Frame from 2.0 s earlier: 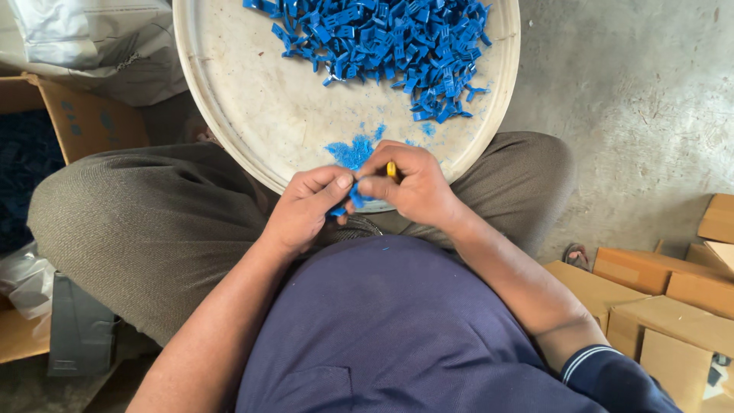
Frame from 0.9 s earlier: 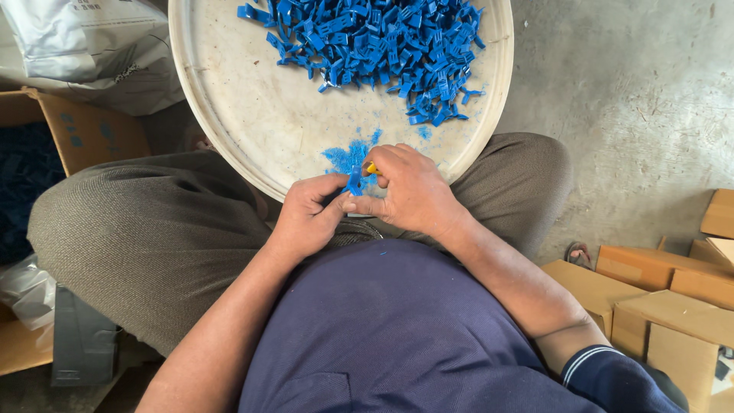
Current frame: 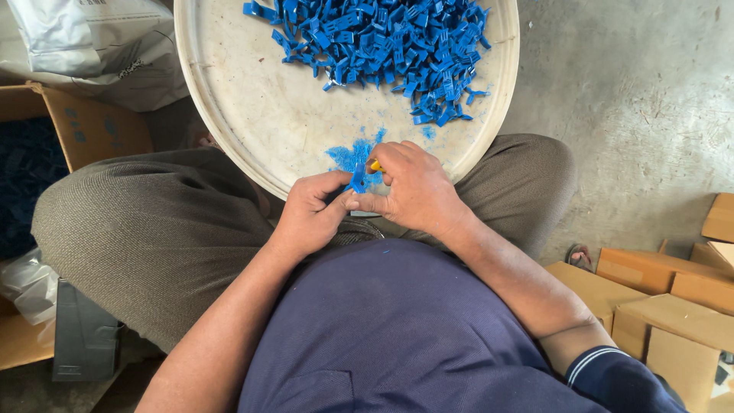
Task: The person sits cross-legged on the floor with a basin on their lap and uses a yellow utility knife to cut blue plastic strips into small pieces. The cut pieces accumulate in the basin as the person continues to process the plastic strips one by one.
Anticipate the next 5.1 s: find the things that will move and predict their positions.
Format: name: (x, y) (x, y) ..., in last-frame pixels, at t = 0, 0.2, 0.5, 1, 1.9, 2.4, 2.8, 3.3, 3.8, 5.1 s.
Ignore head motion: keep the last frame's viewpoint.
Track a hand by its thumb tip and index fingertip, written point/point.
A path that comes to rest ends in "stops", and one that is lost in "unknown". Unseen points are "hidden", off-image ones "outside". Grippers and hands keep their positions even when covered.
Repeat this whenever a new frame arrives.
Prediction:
yellow utility knife: (376, 166) (375, 167) (379, 159) (371, 179) (373, 170) (371, 167) (369, 176) (385, 155) (368, 112) (371, 173)
blue plastic clip: (358, 181) (357, 181) (357, 178) (355, 179) (359, 179) (358, 180) (359, 180) (345, 165) hidden hidden
handful of blue plastic clips: hidden hidden hidden hidden hidden hidden hidden (307, 185) (310, 176) (326, 193)
left hand: (352, 194)/(359, 186) (352, 194)/(358, 184) (352, 194)/(360, 184) (355, 191)/(359, 184) (353, 192)/(359, 183) (354, 192)/(359, 181) (355, 191)/(360, 177) (289, 145)/(312, 137) (305, 146)/(314, 139) (350, 195)/(356, 186)
right hand: (346, 209)/(375, 171) (346, 209)/(374, 171) (344, 206)/(375, 161) (341, 201)/(369, 183) (343, 199)/(377, 172) (341, 200)/(376, 169) (344, 199)/(371, 179) (354, 169)/(360, 151) (341, 114)/(331, 92) (350, 188)/(354, 177)

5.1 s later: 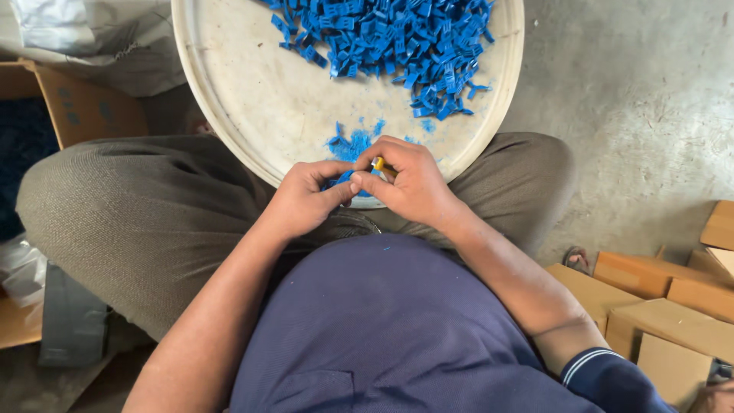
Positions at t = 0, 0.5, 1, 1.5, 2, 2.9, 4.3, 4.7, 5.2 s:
yellow utility knife: (380, 164) (381, 161) (377, 174) (377, 188) (375, 185) (397, 160) (372, 182) (410, 162) (412, 161)
blue plastic clip: (347, 178) (361, 176) (362, 189) (362, 185) (366, 192) (358, 172) (359, 174) (356, 165) (358, 165)
handful of blue plastic clips: (333, 184) (333, 207) (327, 213) (328, 213) (329, 216) (331, 205) (323, 183) stops
left hand: (357, 186)/(363, 177) (349, 175)/(359, 176) (352, 182)/(356, 190) (352, 180)/(356, 189) (354, 186)/(360, 191) (342, 168)/(357, 166) (350, 173)/(353, 163) (350, 171)/(347, 159) (350, 170)/(348, 159)
right hand: (358, 179)/(362, 168) (356, 195)/(364, 155) (349, 209)/(384, 177) (349, 205)/(383, 188) (346, 212)/(381, 190) (371, 168)/(372, 164) (344, 199)/(380, 186) (352, 193)/(377, 159) (355, 193)/(383, 169)

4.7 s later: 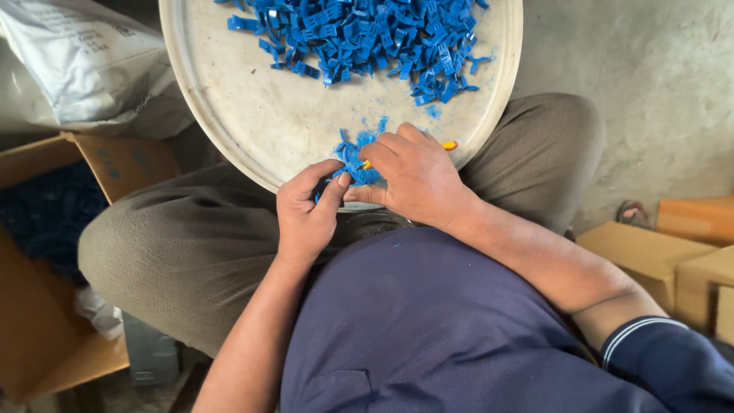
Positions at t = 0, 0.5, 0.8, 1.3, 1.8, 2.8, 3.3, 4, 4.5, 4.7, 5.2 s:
yellow utility knife: (401, 157) (406, 155) (409, 155) (413, 154) (392, 160) (374, 181) (374, 183) (375, 188) (371, 125) (371, 117) (393, 154)
blue plastic clip: (352, 170) (354, 169) (355, 169) (353, 171) (359, 172) (367, 190) (367, 191) (358, 183) (284, 160) hidden hidden
blue plastic clip: (344, 138) (344, 138) (344, 138) (344, 138) (344, 138) (344, 138) (344, 138) (344, 138) (353, 151) (357, 156) (366, 169)
handful of blue plastic clips: (320, 192) (323, 189) (323, 189) (335, 199) (346, 209) (343, 222) (342, 223) (340, 219) (304, 193) (302, 187) (336, 190)
left hand: (346, 177)/(342, 166) (347, 176)/(343, 165) (348, 176)/(344, 167) (344, 176)/(343, 168) (355, 182)/(358, 171) (358, 189)/(370, 193) (356, 189)/(368, 194) (347, 182)/(357, 187) (294, 155)/(296, 138) (305, 163)/(301, 145) (362, 183)/(353, 165)
right hand: (348, 200)/(368, 161) (353, 199)/(378, 169) (357, 196)/(381, 173) (360, 197)/(379, 168) (362, 170)/(365, 165) (350, 213)/(381, 184) (349, 213)/(378, 184) (347, 207)/(385, 188) (348, 140)/(327, 134) (348, 134)/(336, 132) (374, 171)/(378, 164)

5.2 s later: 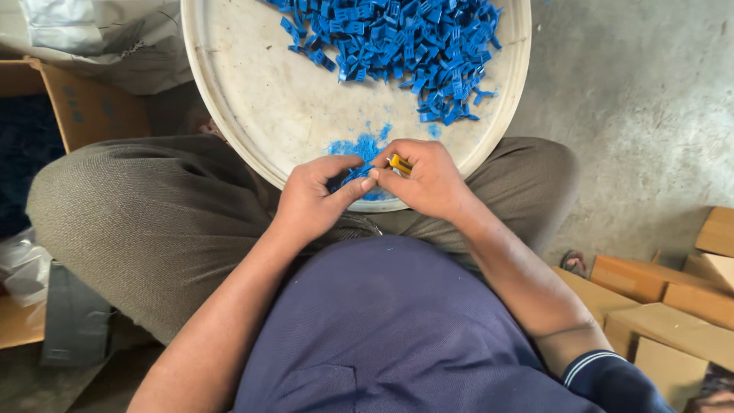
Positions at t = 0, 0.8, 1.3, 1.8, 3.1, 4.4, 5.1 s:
yellow utility knife: (398, 163) (377, 179) (378, 180) (379, 183) (374, 168) (413, 159) (414, 162)
blue plastic clip: (360, 173) (359, 186) (364, 188) (366, 189) (362, 173) stops
handful of blue plastic clips: (338, 186) (332, 213) (334, 219) (334, 221) (342, 204) stops
left hand: (366, 183)/(359, 165) (352, 178)/(358, 184) (355, 182)/(363, 185) (357, 183)/(365, 187) (351, 173)/(356, 165) stops
right hand: (377, 175)/(381, 170) (350, 198)/(382, 180) (348, 202)/(380, 184) (348, 203)/(382, 186) (346, 198)/(378, 172) (357, 189)/(374, 152) (358, 191)/(382, 177)

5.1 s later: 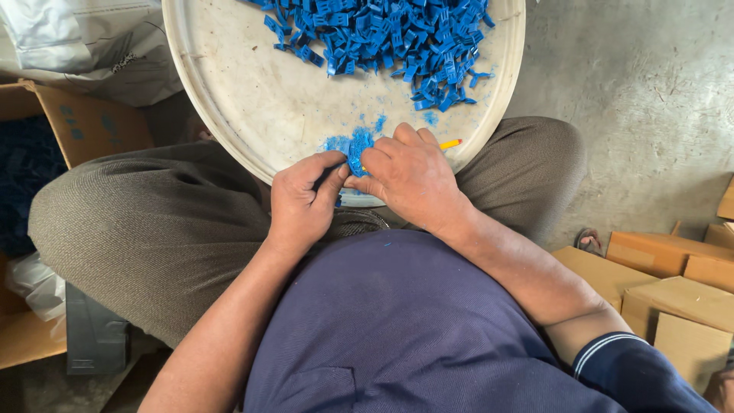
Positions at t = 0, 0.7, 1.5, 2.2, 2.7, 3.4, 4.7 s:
yellow utility knife: (407, 154) (398, 168) (380, 164) (378, 176) (380, 181) (380, 64) (406, 151)
blue plastic clip: (354, 165) (351, 166) (363, 176) (367, 183) (363, 178) (274, 132) hidden
handful of blue plastic clips: (337, 201) (337, 200) (341, 209) (341, 215) (336, 214) (302, 182) hidden
left hand: (344, 168)/(344, 158) (342, 168)/(346, 159) (352, 180)/(361, 172) (355, 187)/(366, 182) (350, 181)/(363, 177) (288, 135)/(295, 115) (357, 186)/(342, 148)
right hand: (351, 188)/(374, 171) (352, 189)/(353, 162) (353, 195)/(373, 168) (348, 197)/(389, 179) (346, 193)/(387, 182) (348, 74)/(332, 48) (379, 164)/(389, 155)

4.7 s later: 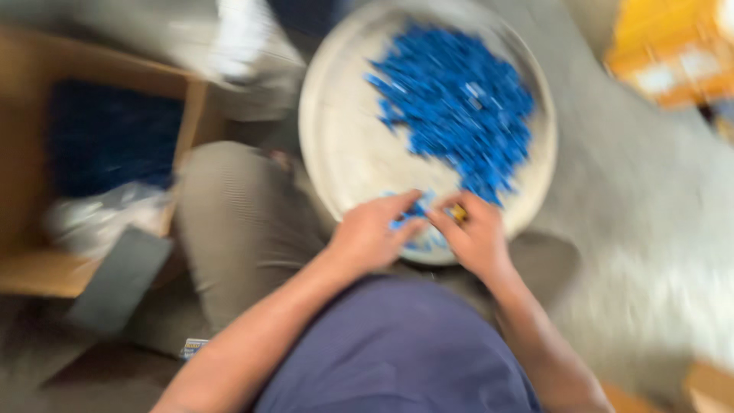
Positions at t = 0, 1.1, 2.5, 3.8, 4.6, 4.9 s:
yellow utility knife: (459, 212) (428, 221) (433, 211) (429, 221) (453, 213) (435, 209)
blue plastic clip: (417, 209) (415, 220) (416, 214) (416, 226) (414, 213) (412, 208)
left hand: (422, 224)/(418, 193) (407, 216)/(415, 220) (405, 212)/(412, 217) (407, 220)/(415, 226) (400, 205)/(414, 208) (401, 204)/(407, 201)
right hand: (434, 215)/(444, 211) (401, 230)/(432, 227) (406, 229)/(425, 205) (401, 232)/(431, 227) (425, 211)/(429, 204) (405, 228)/(423, 206)

